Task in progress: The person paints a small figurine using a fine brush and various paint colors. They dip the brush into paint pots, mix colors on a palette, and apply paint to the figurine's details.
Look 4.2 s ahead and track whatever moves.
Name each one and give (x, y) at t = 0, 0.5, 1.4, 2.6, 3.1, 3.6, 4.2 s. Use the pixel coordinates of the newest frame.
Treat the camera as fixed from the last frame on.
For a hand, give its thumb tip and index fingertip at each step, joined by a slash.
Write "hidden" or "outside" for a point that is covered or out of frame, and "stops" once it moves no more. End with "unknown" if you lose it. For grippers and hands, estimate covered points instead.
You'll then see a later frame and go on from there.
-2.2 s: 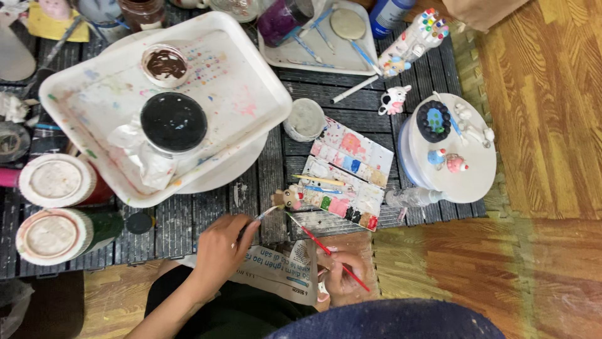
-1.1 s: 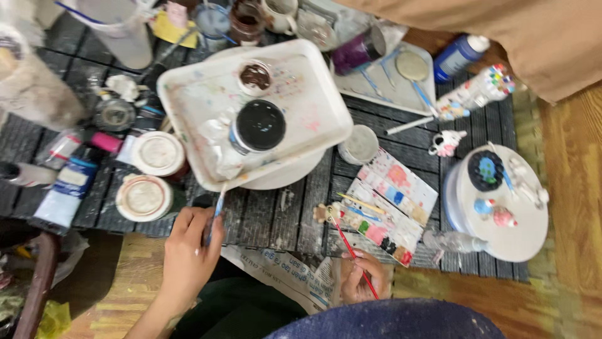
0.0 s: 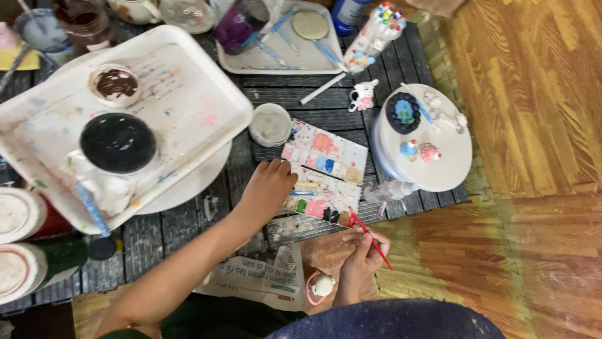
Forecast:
red fine paintbrush: (371, 238) (370, 243) (319, 263) (328, 263) (331, 254) (324, 254) (332, 256)
wooden stick tool: (307, 185) (292, 192) (257, 210) (258, 216) (258, 223) stops
left hand: (282, 187)/(285, 183) (282, 181)/(291, 167) (265, 209)/(264, 207) (266, 215)/(267, 211) (270, 221)/(268, 217) (266, 224)/(268, 222) (264, 222)/(266, 220)
right hand: (369, 235)/(371, 233) (360, 234)/(363, 233) (314, 253)/(314, 248) (324, 253)/(322, 249) (326, 243)/(324, 239) (320, 247)/(318, 245) (325, 244)/(323, 241)

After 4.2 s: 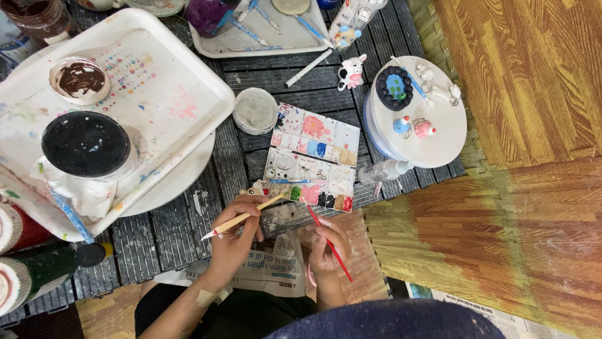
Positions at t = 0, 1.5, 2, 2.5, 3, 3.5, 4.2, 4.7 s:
red fine paintbrush: (329, 243) (338, 204) (341, 180) (343, 199) (324, 224) (330, 220) stops
wooden stick tool: (245, 216) (214, 220) stops
left hand: (256, 215)/(258, 214) (227, 216)/(227, 211) stops
right hand: (321, 232)/(319, 229) (328, 200)/(323, 198) (329, 179)/(325, 182) (331, 192)/(326, 194) (315, 215)/(313, 213) (319, 213)/(319, 210) stops

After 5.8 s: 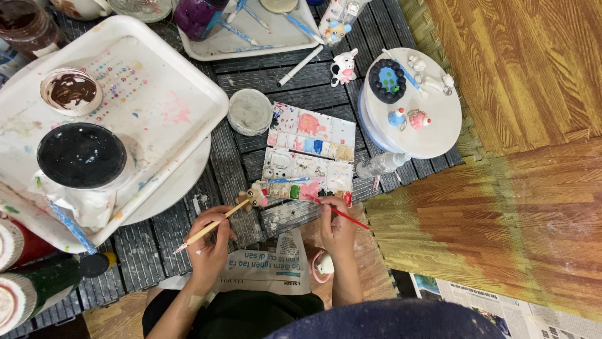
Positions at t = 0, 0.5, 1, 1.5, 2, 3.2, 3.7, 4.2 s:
red fine paintbrush: (339, 212) (333, 210) (331, 211) (330, 217) (337, 210) (310, 194) stops
wooden stick tool: (212, 226) (212, 225) (211, 225) (211, 226) (210, 224) (196, 223) stops
left hand: (225, 221)/(225, 215) (225, 221)/(224, 215) (225, 221)/(224, 216) (225, 221)/(224, 216) (224, 221)/(223, 216) (207, 220)/(205, 215) stops
right hand: (325, 206)/(324, 202) (320, 204)/(318, 201) (320, 205)/(319, 202) (321, 211)/(321, 206) (325, 204)/(324, 202) (298, 190)/(297, 189) (299, 191)/(295, 189) (304, 194)/(300, 191)

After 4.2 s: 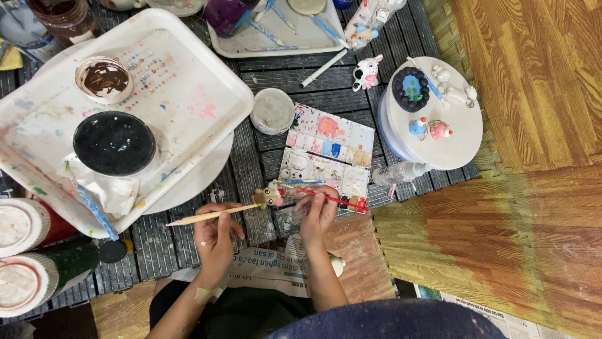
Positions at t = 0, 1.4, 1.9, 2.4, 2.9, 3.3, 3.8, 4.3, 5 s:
red fine paintbrush: (329, 198) (423, 244) (359, 211) (355, 210) (352, 219) (367, 223) (350, 210) (320, 219) (195, 302)
wooden stick tool: (214, 215) (334, 163) (314, 168) stops
left hand: (225, 215)/(223, 208) (314, 158)/(316, 159) (284, 196)/(289, 176) (237, 214)/(231, 206) (238, 215)/(232, 207) (237, 214)/(232, 208) (230, 230)/(227, 224) (84, 313)/(25, 331) (72, 306)/outside
right hand: (320, 194)/(317, 191) (422, 238)/(421, 232) (343, 205)/(347, 202) (339, 204)/(344, 200) (333, 210)/(334, 210) (349, 212)/(353, 212) (353, 210)/(350, 211) (312, 215)/(308, 217) (183, 303)/(180, 295)

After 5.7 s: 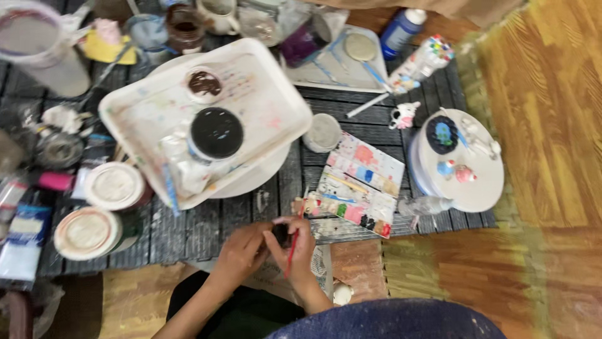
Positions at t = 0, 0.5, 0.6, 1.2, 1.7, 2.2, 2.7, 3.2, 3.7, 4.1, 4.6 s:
red fine paintbrush: (293, 245) (324, 247) (325, 246) (314, 239) (305, 235) (286, 241) (343, 252) (349, 243) (363, 251) (374, 218) (401, 219)
small yellow paint pot: hidden (287, 242) (286, 244) (276, 238) (263, 238) (253, 226) (267, 216) stops
small black lid with yellow inside: (279, 232) (300, 239) (299, 240) (295, 231) (284, 235) (267, 226) hidden hidden hidden hidden hidden
left hand: (266, 246)/(267, 227) (289, 247)/(295, 231) (287, 245)/(296, 233) (283, 247)/(279, 228) (263, 243)/(269, 233) (255, 231)/(255, 212) (269, 223)/(267, 203) stops
right hand: (265, 234)/(290, 231) (297, 248)/(321, 243) (298, 248)/(321, 242) (285, 241)/(312, 234) (287, 246)/(306, 242) (264, 241)/(285, 234) (333, 246)/(329, 245) (336, 240)/(336, 237) (352, 240)/(345, 233) (372, 204)/(382, 200) (385, 210)/(377, 206)

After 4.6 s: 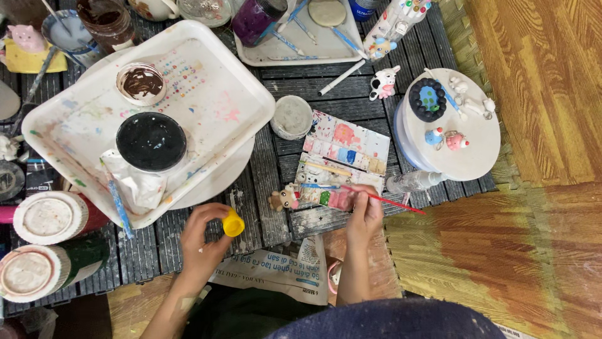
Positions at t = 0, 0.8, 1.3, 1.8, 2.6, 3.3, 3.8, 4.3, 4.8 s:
red fine paintbrush: (379, 198) (301, 250) (305, 247) (361, 224) (379, 219) (376, 202) (368, 225) (367, 204) (290, 209)
small yellow paint pot: (232, 224) (246, 221) (246, 220) (212, 225) (202, 224) stops
left hand: (236, 226)/(226, 214) (246, 224)/(233, 209) (244, 225)/(231, 211) (216, 230)/(201, 215) (217, 224)/(202, 214) (217, 224)/(188, 209) (216, 228)/(189, 214) (199, 243)/(180, 219) (188, 259)/(165, 232)
right hand: (361, 191)/(353, 188) (284, 243)/(283, 238) (291, 242)/(291, 238) (348, 218)/(352, 217) (367, 213)/(368, 210) (366, 197)/(365, 197) (352, 215)/(352, 211) (354, 201)/(353, 197) (278, 206)/(281, 202)

